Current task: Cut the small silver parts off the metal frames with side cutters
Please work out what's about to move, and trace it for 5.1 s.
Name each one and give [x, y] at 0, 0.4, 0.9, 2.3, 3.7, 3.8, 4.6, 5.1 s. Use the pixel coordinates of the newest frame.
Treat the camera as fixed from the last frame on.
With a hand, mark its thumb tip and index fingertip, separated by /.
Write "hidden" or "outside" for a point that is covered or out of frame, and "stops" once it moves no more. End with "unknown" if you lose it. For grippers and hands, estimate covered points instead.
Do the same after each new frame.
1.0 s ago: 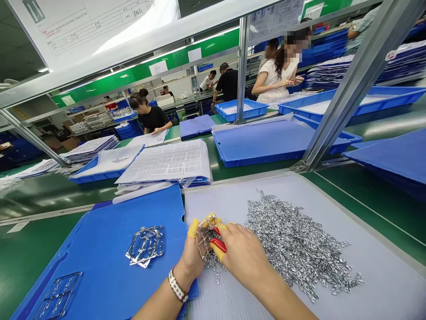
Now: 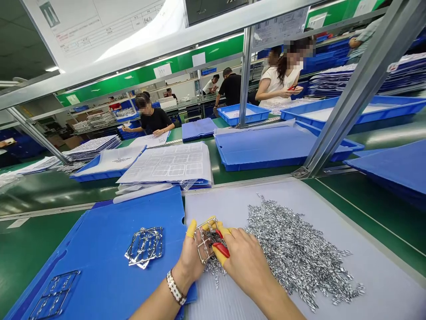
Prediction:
red-handled side cutters: [220, 245] [218, 246] [218, 245] [223, 252] [235, 228] [241, 226] [219, 246] [215, 246]
metal frame with silver parts: [207, 240] [207, 241] [208, 241] [200, 234] [221, 247] [218, 229] [204, 237] [205, 237]
left hand: [198, 219]/[216, 219] [197, 219]/[217, 219] [198, 219]/[218, 220] [188, 216]/[203, 211] [231, 265]/[220, 223] [217, 246]/[206, 213] [194, 216]/[208, 211] [196, 218]/[209, 212]
right hand: [220, 243]/[218, 231] [219, 243]/[215, 229] [222, 242]/[218, 231] [222, 248]/[224, 241] [224, 226]/[225, 226] [228, 226]/[229, 221] [216, 248]/[215, 237] [214, 246]/[215, 236]

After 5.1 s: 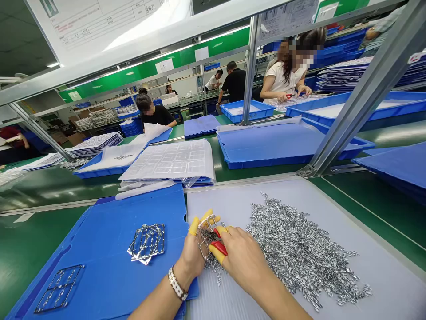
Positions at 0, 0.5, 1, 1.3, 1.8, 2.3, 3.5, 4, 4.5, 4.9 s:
red-handled side cutters: [217, 244] [218, 244] [225, 237] [226, 238] [228, 247] [225, 250] [252, 254] [246, 252] [240, 250] [249, 259]
metal frame with silver parts: [60, 288] [60, 288] [60, 288] [60, 288] [60, 288] [60, 288] [60, 288] [60, 288] [132, 253] [193, 224]
left hand: [198, 215]/[211, 210] [199, 217]/[213, 212] [200, 217]/[219, 216] [200, 217]/[218, 216] [195, 216]/[214, 215] [191, 213]/[209, 212] [187, 243]/[183, 212] [110, 257]/[106, 235] unknown
right hand: [216, 243]/[217, 234] [221, 243]/[220, 234] [225, 236]/[226, 228] [230, 236]/[230, 230] [228, 244]/[232, 242] [226, 247]/[228, 243] [246, 257]/[242, 231] unknown

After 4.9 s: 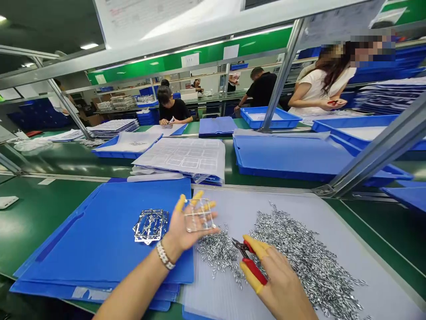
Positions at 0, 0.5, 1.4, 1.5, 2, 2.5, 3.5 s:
red-handled side cutters: [249, 259] [228, 242] [222, 242] [223, 242] [231, 245] [233, 238] [229, 247]
metal frame with silver parts: [198, 216] [214, 234] [212, 231] [213, 231] [214, 235] [214, 235] [209, 231]
left hand: [183, 195]/[201, 192] [210, 212]/[225, 209] [209, 214]/[222, 209] [211, 216]/[223, 211] [210, 214]/[223, 211] [211, 215]/[225, 213] [204, 211]/[218, 208]
right hand: [244, 259]/[242, 236] [228, 240]/[225, 225] [222, 243]/[219, 227] [223, 243]/[219, 230] [232, 244]/[229, 230] [234, 239]/[235, 234] [231, 246]/[232, 241]

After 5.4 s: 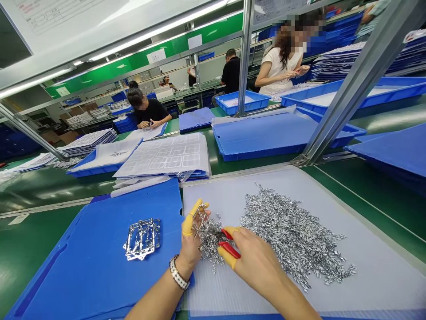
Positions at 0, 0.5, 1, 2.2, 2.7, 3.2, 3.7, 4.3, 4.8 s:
red-handled side cutters: [227, 244] [239, 223] [211, 264] [217, 236] [216, 236] [223, 228] [225, 230] [225, 236] [222, 236]
metal frame with silver parts: [202, 224] [222, 218] [210, 225] [206, 228] [206, 230] [207, 233] [206, 231] [205, 229] [204, 227]
left hand: [192, 214]/[200, 201] [224, 241]/[208, 204] [196, 207]/[216, 205] [197, 210]/[211, 205] [199, 211]/[212, 205] [199, 211]/[218, 209] [198, 211]/[215, 208] [192, 208]/[211, 207] [192, 209]/[210, 207]
right hand: [224, 244]/[222, 234] [227, 222]/[227, 212] [219, 257]/[204, 251] [215, 237]/[215, 225] [214, 238]/[217, 230] [225, 228]/[226, 219] [226, 231]/[229, 226] [226, 235]/[229, 232] [227, 234]/[227, 231]

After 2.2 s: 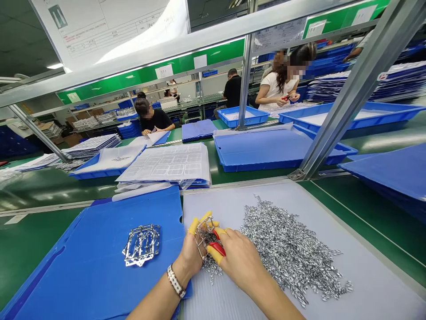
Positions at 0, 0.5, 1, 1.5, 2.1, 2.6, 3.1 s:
red-handled side cutters: [216, 244] [215, 244] [222, 237] [224, 239] [224, 246] [220, 245] [216, 253]
right hand: [214, 245]/[214, 233] [213, 246]/[216, 238] [224, 237]/[225, 228] [225, 240]/[228, 235] [225, 244]/[228, 241] [226, 244]/[226, 240] [217, 251]/[218, 246]

